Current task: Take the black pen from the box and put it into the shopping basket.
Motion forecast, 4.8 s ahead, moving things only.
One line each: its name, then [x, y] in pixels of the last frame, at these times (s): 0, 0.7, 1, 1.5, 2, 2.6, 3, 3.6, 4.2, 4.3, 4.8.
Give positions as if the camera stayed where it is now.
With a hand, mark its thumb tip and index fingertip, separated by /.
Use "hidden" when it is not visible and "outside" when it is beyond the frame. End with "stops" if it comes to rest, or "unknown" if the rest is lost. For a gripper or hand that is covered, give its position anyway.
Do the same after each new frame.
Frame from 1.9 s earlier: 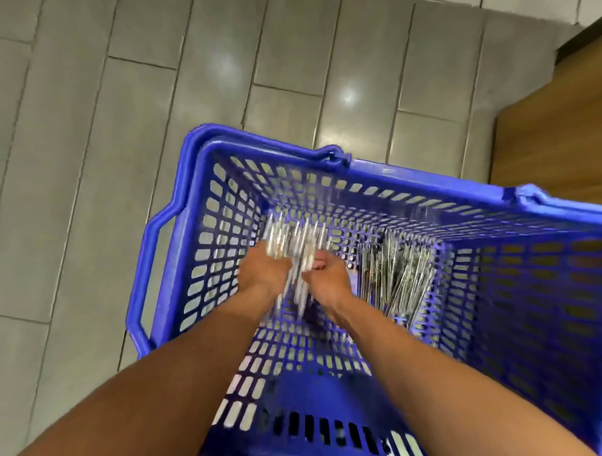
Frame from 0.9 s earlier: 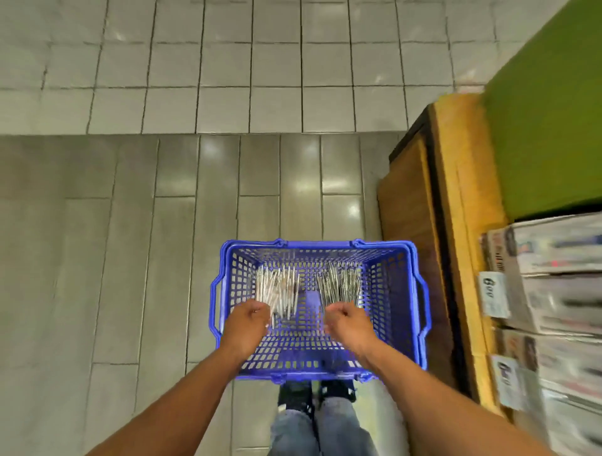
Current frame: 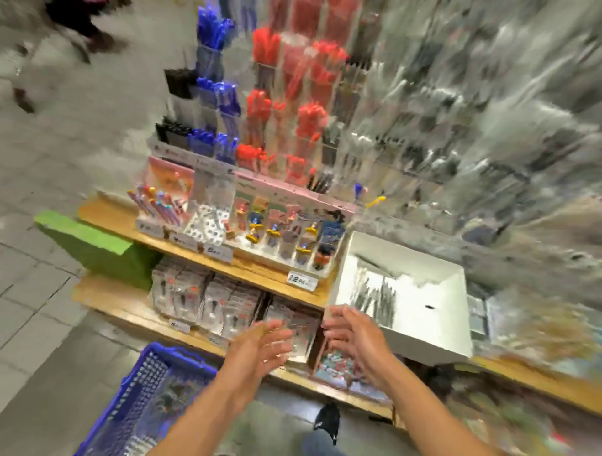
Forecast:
bunch of black pens: [373, 299] [373, 299] [368, 300] [361, 294] [354, 294] [354, 300] [351, 300] [351, 299] [352, 293] [357, 292] [347, 290]
left hand: [270, 325]/[282, 325] [367, 280]/[377, 284] [361, 275]/[370, 280] [369, 271]/[375, 275] [362, 272]/[368, 273] [363, 273]/[365, 279] [365, 274]/[361, 281] [366, 276]/[369, 279] [383, 266]/[369, 276] [382, 269]/[373, 279] [367, 263]/[368, 266]
right hand: [341, 307]/[327, 313] [380, 313]/[383, 319] [372, 317]/[373, 315] [368, 286]/[371, 293] [378, 304]/[380, 305] [389, 296]/[391, 308] [381, 296]/[387, 303] [389, 315]/[389, 318] [372, 287]/[374, 294] [373, 283]/[373, 295] [387, 330]/[385, 324]

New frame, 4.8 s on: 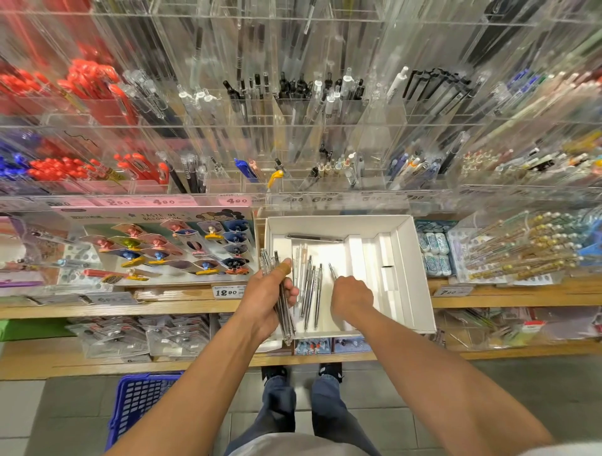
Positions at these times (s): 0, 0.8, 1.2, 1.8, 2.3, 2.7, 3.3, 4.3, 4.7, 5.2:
bunch of black pens: [279, 296] [271, 297] [274, 296] [270, 305] [280, 304] [278, 300] [284, 298] [260, 306] [266, 303] [261, 302]
left hand: [290, 262]/[292, 266] [291, 261]/[288, 272] [292, 267]/[287, 271] [286, 276]/[284, 277] [298, 270]/[300, 279] [286, 268]/[291, 269] [301, 270]/[301, 275] [274, 280]/[276, 278] [285, 270]/[279, 274] [279, 281]/[275, 277]
right hand: [344, 312]/[341, 304] [315, 280]/[315, 285] [327, 292]/[337, 279] [316, 283]/[329, 288] [277, 295]/[276, 282] [325, 295]/[333, 283] [297, 286]/[296, 272] [305, 292]/[314, 281] [297, 282]/[296, 267] [321, 246]/[320, 245]

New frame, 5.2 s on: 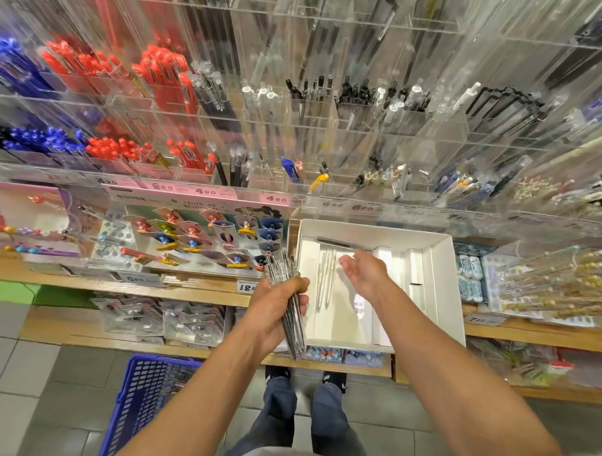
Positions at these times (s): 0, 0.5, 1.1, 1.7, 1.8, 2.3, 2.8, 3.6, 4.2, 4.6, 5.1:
bunch of black pens: [288, 303] [285, 308] [275, 318] [270, 319] [270, 317] [264, 316] [256, 322] outside outside outside outside
small bunch of white pens: [325, 278] [325, 278] [332, 296] [334, 282] [335, 278] [334, 282] [330, 287] outside outside outside outside
left hand: [309, 285]/[304, 280] [304, 289]/[300, 285] [293, 293]/[292, 288] [291, 295]/[289, 290] [291, 295]/[289, 290] [285, 293]/[282, 291] [280, 298]/[277, 298] [198, 398]/[199, 395] outside outside outside
right hand: [350, 254]/[349, 253] [352, 258]/[350, 254] [321, 277]/[320, 281] [319, 272]/[324, 279] [326, 276]/[329, 276] [335, 273]/[346, 283] [346, 285]/[350, 284] [211, 349]/[225, 347] outside outside [160, 447]/[165, 436]

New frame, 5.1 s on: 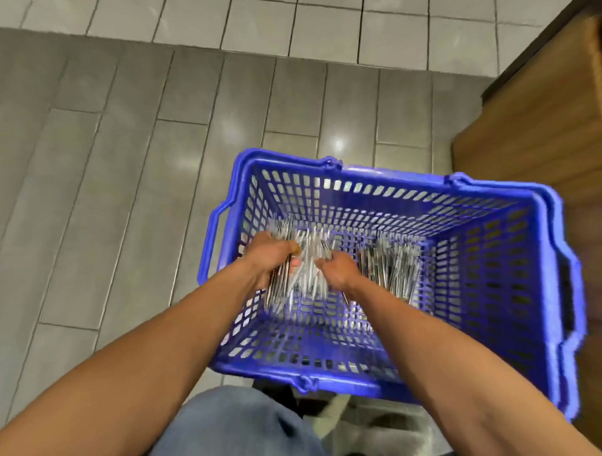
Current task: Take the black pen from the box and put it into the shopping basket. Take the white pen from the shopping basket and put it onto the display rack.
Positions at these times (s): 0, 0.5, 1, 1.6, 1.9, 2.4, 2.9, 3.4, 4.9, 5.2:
blue shopping basket: [381, 282] [381, 282] [381, 282] [381, 282] [381, 282] [381, 282] [381, 282] [381, 282] [351, 293] [337, 274]
large bunch of white pens: [307, 259] [307, 259] [307, 259] [307, 259] [307, 259] [311, 266] [311, 262] [246, 305] stops
bunch of black pens: [279, 265] [318, 271] [380, 293] [398, 288] [384, 298] [402, 295] stops
left hand: [298, 254]/[289, 245] [306, 246]/[297, 236] [366, 260]/[350, 249] [377, 262]/[368, 253] [350, 254]/[358, 253] [297, 244]/[302, 242] [307, 267]/[293, 240] [301, 244]/[308, 234] [170, 269]/[156, 296] outside
right hand: [316, 257]/[323, 257] [328, 254]/[332, 254] [396, 263]/[408, 258] [413, 271]/[420, 259] [375, 252]/[373, 250] [347, 264]/[344, 266] [360, 265]/[355, 258] [412, 258]/[412, 250] [522, 303]/[533, 302] outside

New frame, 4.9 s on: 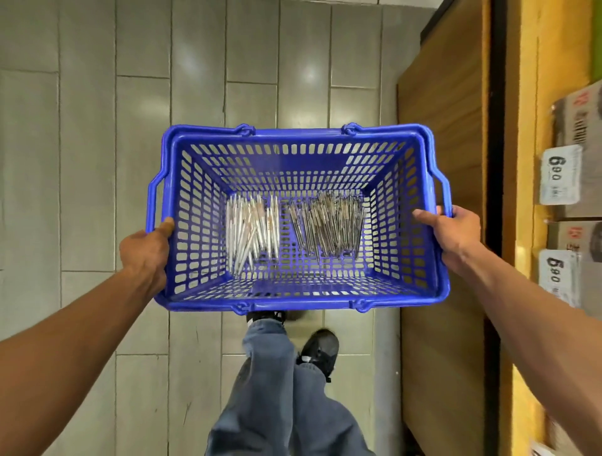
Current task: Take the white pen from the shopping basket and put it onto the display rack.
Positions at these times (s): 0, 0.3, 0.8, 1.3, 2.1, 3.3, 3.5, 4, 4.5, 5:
blue shopping basket: [299, 218] [267, 202] hidden hidden hidden hidden hidden hidden hidden hidden
left hand: [171, 213]/[165, 234] [41, 210]/[50, 240] unknown
right hand: [411, 214]/[420, 213] [473, 162]/[475, 169] unknown

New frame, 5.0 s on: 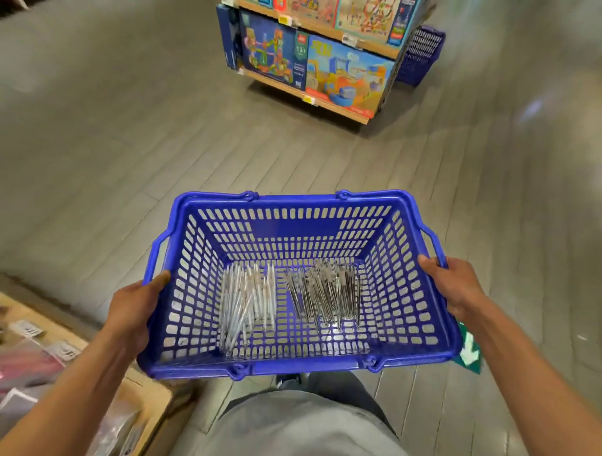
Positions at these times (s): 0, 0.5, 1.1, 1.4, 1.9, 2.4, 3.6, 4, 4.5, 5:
blue shopping basket: [296, 285] [213, 177] [92, 126] [23, 103] outside outside [58, 259] [56, 257] stops
large bunch of white pens: [247, 303] [247, 303] [247, 303] [247, 303] [247, 303] [247, 303] [247, 303] [247, 303] [247, 303] [94, 275]
left hand: [170, 271]/[170, 284] [93, 185]/[99, 195] outside outside outside outside [90, 274]/[96, 269] [90, 274]/[95, 277] [73, 262]/[72, 269] [99, 274]/[102, 278]
right hand: [417, 255]/[418, 269] [282, 115]/[287, 126] [125, 45]/[133, 52] [45, 18]/[57, 25] outside outside outside outside [11, 241]/[2, 243] [92, 269]/[89, 276]

